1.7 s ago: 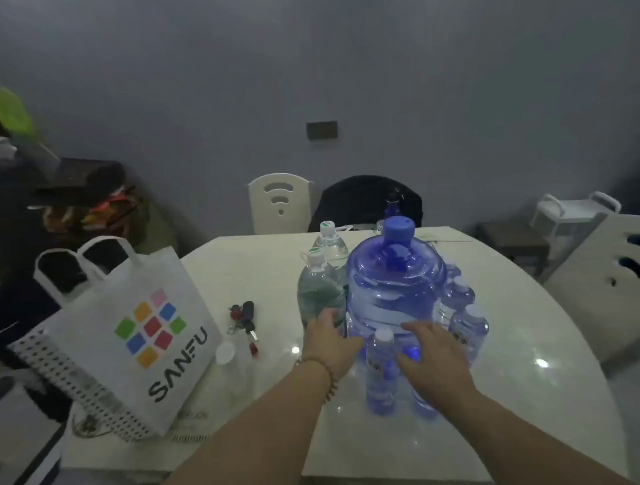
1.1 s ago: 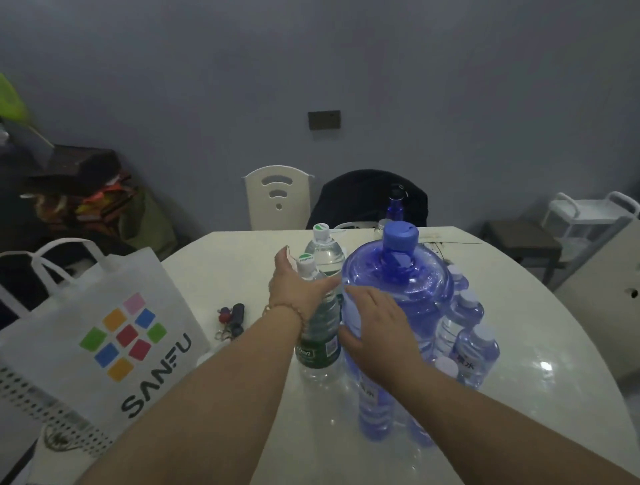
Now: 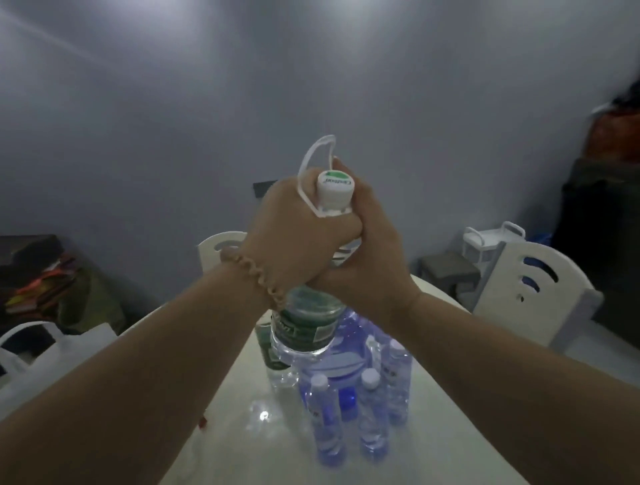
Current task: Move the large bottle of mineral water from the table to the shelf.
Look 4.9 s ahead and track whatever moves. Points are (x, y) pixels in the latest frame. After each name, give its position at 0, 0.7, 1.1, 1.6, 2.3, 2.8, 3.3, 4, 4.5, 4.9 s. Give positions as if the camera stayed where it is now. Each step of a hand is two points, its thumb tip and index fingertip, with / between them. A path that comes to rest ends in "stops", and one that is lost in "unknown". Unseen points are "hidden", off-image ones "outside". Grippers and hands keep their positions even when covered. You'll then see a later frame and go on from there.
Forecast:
large clear water bottle with green label: (314, 290) outside outside outside (598, 214) (546, 196) (508, 206) (497, 218) (489, 224) (486, 225)
left hand: (352, 217)/(345, 209) outside outside outside (598, 197)/(600, 190) (553, 186)/(551, 183) (532, 211)/(523, 205) (519, 215)/(497, 215) (508, 235)/(492, 223) (506, 236)/(491, 224)
right hand: (289, 261)/(327, 177) outside outside outside (581, 194)/(578, 199) (537, 189)/(530, 197) (508, 209)/(504, 203) (499, 225)/(494, 218) (494, 232)/(488, 223) (493, 236)/(487, 223)

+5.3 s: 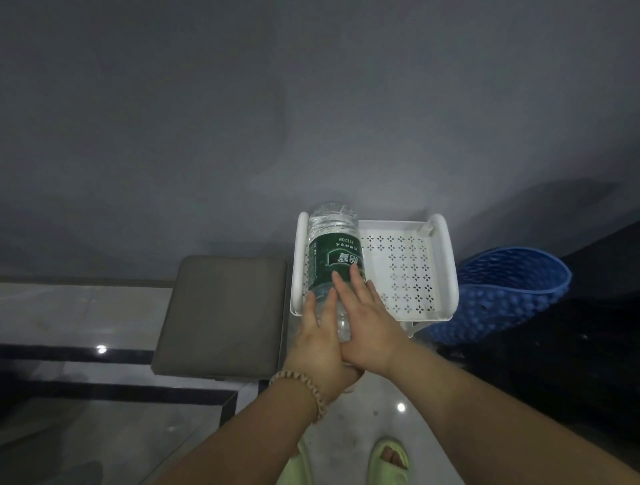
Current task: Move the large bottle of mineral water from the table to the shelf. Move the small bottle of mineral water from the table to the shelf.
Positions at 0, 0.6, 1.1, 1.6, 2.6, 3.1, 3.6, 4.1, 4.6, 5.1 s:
large clear water bottle with green label: (335, 275) (337, 279) (333, 294) stops
left hand: (365, 361)/(331, 283) (352, 358)/(328, 290) (327, 473)/(299, 371) unknown
right hand: (321, 344)/(334, 268) (339, 356)/(340, 292) (347, 450)/(356, 359) unknown

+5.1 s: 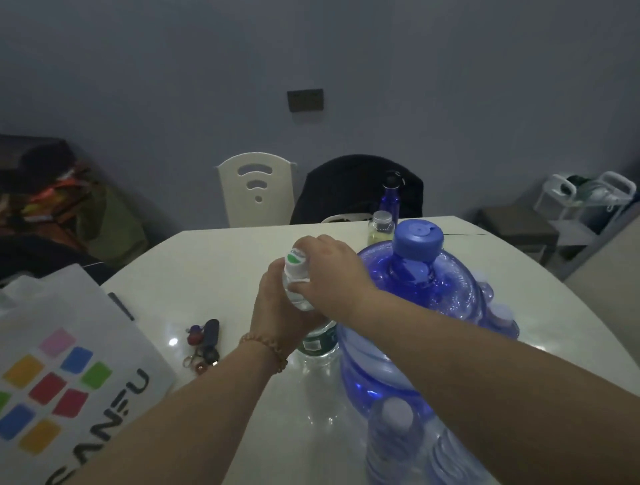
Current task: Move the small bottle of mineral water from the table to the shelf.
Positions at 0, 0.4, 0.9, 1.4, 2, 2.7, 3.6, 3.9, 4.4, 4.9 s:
large clear water bottle with green label: (311, 310) (308, 287) hidden hidden outside outside outside outside (623, 178) (616, 184)
left hand: (341, 304)/(317, 262) (355, 278)/(313, 200) unknown
right hand: (288, 283)/(294, 247) (296, 263)/(376, 149) unknown

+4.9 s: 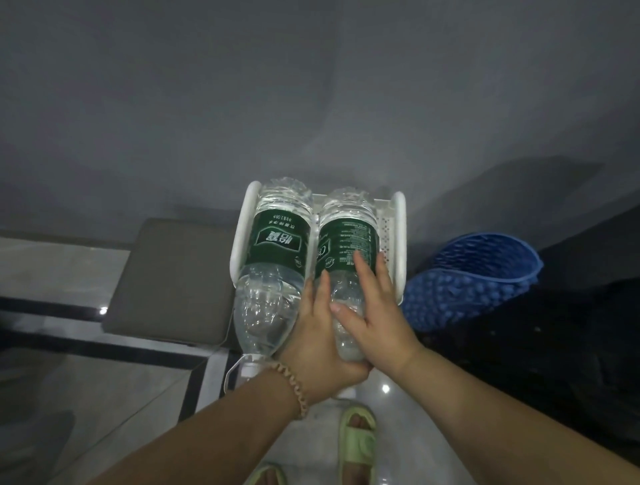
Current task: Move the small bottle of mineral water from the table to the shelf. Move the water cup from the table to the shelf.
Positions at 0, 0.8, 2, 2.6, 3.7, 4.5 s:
large clear water bottle with green label: (347, 272) (346, 257) (340, 281) stops
left hand: (379, 369)/(325, 267) (381, 338)/(339, 254) (278, 442)/(232, 305) unknown
right hand: (328, 301)/(354, 246) (337, 288)/(348, 245) (288, 423)/(354, 331) unknown

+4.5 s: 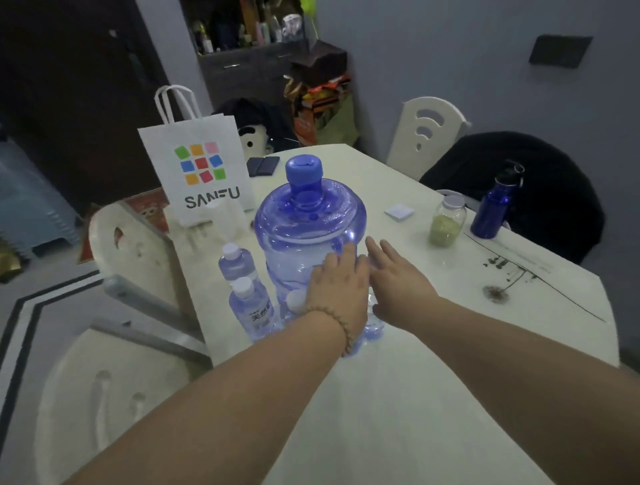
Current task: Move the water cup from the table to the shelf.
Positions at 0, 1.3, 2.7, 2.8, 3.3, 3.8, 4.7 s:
small bluish water bottle: hidden (342, 368) hidden hidden hidden outside outside
small bluish water bottle: (372, 312) (385, 378) hidden hidden hidden outside outside
left hand: (356, 297)/(360, 256) (368, 450)/(368, 422) unknown
right hand: (376, 298)/(355, 259) (384, 425)/(404, 373) unknown

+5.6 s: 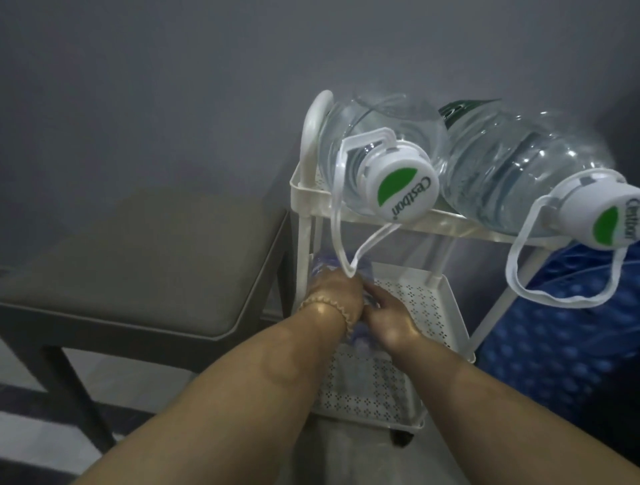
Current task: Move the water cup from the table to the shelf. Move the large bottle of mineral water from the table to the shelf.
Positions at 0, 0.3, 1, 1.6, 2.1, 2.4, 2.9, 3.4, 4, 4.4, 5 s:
small bluish water bottle: (331, 283) (329, 279) (344, 289) (334, 285) (318, 293) (318, 293) (318, 293) hidden hidden hidden hidden
small bluish water bottle: (362, 292) (365, 295) (379, 299) (365, 295) (370, 303) (370, 303) (370, 303) hidden hidden hidden hidden
right hand: (360, 305)/(362, 281) (357, 299)/(364, 279) (377, 311)/(391, 290) (360, 307)/(371, 284) (372, 395)/(389, 339) unknown

